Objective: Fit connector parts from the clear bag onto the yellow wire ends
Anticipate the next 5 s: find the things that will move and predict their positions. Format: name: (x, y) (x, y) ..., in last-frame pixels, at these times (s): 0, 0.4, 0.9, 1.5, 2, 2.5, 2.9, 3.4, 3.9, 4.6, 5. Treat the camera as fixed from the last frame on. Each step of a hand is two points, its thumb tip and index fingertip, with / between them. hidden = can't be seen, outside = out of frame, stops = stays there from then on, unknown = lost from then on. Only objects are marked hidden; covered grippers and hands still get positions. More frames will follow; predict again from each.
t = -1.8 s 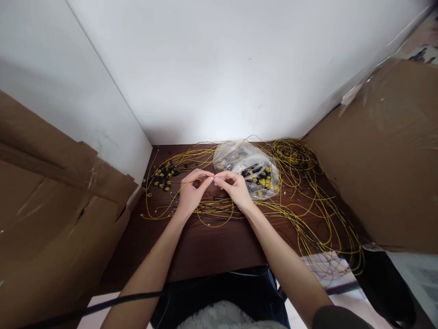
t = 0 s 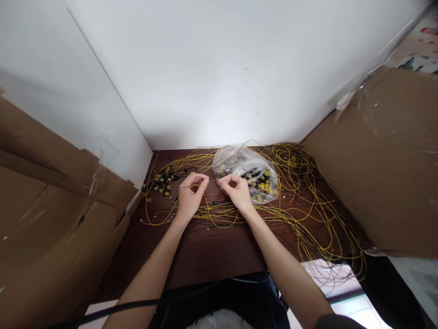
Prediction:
thin yellow wire: (223, 228) (223, 229) (223, 230) (222, 231) (223, 231) (224, 228) (221, 199) (222, 209) (227, 223) stops
left hand: (210, 180)/(209, 182) (214, 184)/(215, 186) (212, 184)/(214, 186) (215, 186)/(214, 188) (215, 186)/(216, 186) (213, 184)/(216, 184) (210, 165)/(208, 164) (218, 172)/(220, 172) (224, 176)/(227, 177) (224, 180)/(224, 172) (220, 178)/(223, 174)
right hand: (218, 181)/(219, 185) (216, 185)/(217, 188) (216, 184)/(217, 189) (215, 188)/(212, 185) (217, 186)/(217, 187) (226, 180)/(225, 183) (255, 167)/(255, 171) (239, 173)/(238, 176) (231, 174)/(230, 177) (227, 176)/(226, 180) (231, 173)/(231, 177)

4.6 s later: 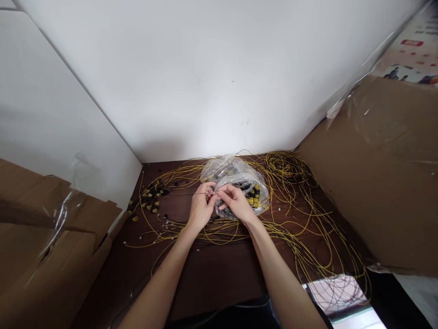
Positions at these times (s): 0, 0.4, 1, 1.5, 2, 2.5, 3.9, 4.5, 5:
small black connector sleeve: hidden (221, 191) (224, 188) (223, 190) (213, 185) (215, 186) (217, 187) stops
left hand: (217, 195)/(217, 185) (212, 192)/(214, 188) (217, 191)/(220, 187) (221, 192)/(225, 188) (214, 187)/(214, 186) (216, 189)/(214, 188) (218, 190)/(218, 186) (219, 190)/(217, 188) (220, 192)/(220, 190)
right hand: (217, 192)/(218, 195) (222, 188)/(223, 191) (231, 181)/(231, 184) (227, 184)/(228, 184) (220, 189)/(220, 193) (220, 190)/(220, 195) (221, 190)/(222, 195) (222, 190)/(223, 193) (222, 193)/(223, 195)

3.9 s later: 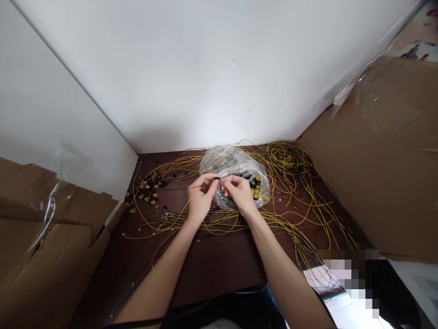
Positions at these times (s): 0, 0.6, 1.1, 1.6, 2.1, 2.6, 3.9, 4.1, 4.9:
thin yellow wire: (220, 234) (221, 233) (222, 233) (222, 233) (223, 231) (222, 232) (221, 229) (219, 229) (218, 225)
right hand: (221, 180)/(222, 186) (222, 181)/(223, 184) (222, 184)/(223, 186) (222, 181)/(223, 180) (220, 181)/(225, 180) (220, 181)/(220, 179) (219, 181)/(220, 184) (222, 179)/(222, 179) (232, 172)/(231, 175)

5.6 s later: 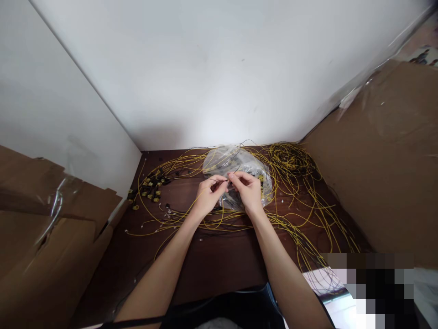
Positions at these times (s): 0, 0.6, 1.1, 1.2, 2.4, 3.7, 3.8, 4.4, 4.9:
thin yellow wire: (220, 219) (226, 218) (226, 215) (226, 215) (239, 205) (219, 170) (220, 170) (214, 172) (208, 185)
small black connector sleeve: (225, 180) (227, 182) (228, 182) (228, 182) (225, 177) (266, 167) (266, 167) (235, 170) (224, 176)
left hand: (228, 184)/(229, 182) (229, 184)/(230, 185) (230, 183)/(230, 185) (230, 184)/(230, 185) (227, 181)/(228, 182) (169, 167)/(166, 158) (175, 170)/(168, 156) (199, 170)/(204, 165) (221, 182)/(223, 176)
right hand: (231, 175)/(229, 177) (233, 174)/(231, 173) (238, 171)/(235, 168) (234, 173)/(232, 171) (243, 169)/(239, 171) (279, 165)/(273, 167) (280, 165)/(274, 166) (247, 168)/(242, 170) (235, 172)/(229, 173)

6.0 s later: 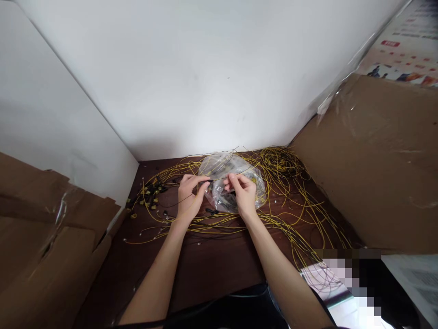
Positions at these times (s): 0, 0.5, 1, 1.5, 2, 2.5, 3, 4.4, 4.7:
right hand: (232, 175)/(226, 177) (219, 182)/(217, 184) (226, 177)/(224, 180) stops

